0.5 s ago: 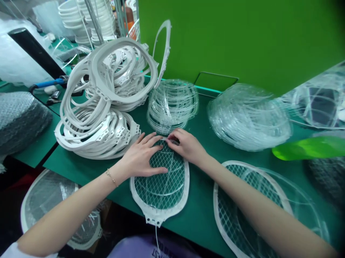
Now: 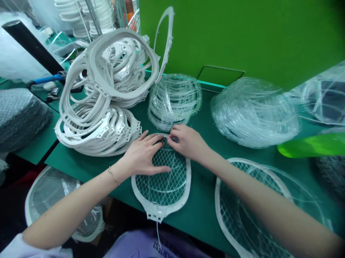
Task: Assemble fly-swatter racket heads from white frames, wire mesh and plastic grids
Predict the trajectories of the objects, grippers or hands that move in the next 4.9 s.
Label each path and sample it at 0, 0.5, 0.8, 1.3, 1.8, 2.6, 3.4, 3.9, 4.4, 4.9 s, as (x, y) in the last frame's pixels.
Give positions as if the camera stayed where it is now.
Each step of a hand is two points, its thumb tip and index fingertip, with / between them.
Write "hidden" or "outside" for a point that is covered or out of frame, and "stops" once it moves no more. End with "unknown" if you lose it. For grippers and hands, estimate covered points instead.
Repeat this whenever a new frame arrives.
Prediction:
clear plastic oval grid: (286, 208) (286, 208) (286, 208) (286, 208) (286, 208) (254, 214) (266, 221) (254, 213) (253, 212) (250, 210)
left hand: (172, 171)/(167, 144) (167, 173)/(167, 147) (153, 195)/(164, 161) (150, 206)/(168, 158) (174, 211)/(193, 164) (275, 203)/(258, 174) (311, 222)/(258, 179) (304, 223)/(260, 178) (302, 223)/(262, 177) (304, 226)/(261, 178)
right hand: (168, 136)/(171, 140) (162, 212)/(162, 213) (163, 213)/(162, 212) (164, 207)/(166, 213) (313, 194)/(313, 185) (276, 173)/(267, 170) (276, 168)/(261, 164) (273, 169)/(260, 166) (270, 167)/(260, 166) (258, 166)/(260, 167)

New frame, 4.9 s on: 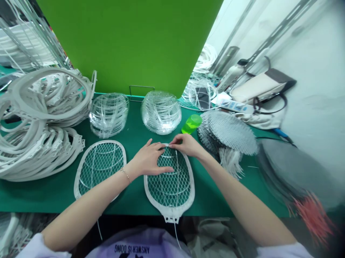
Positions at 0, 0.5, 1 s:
left hand: (176, 171)/(168, 153) (173, 170)/(172, 154) (169, 207)/(171, 165)
right hand: (170, 147)/(170, 147) (177, 166)/(180, 160) (179, 214)/(179, 211)

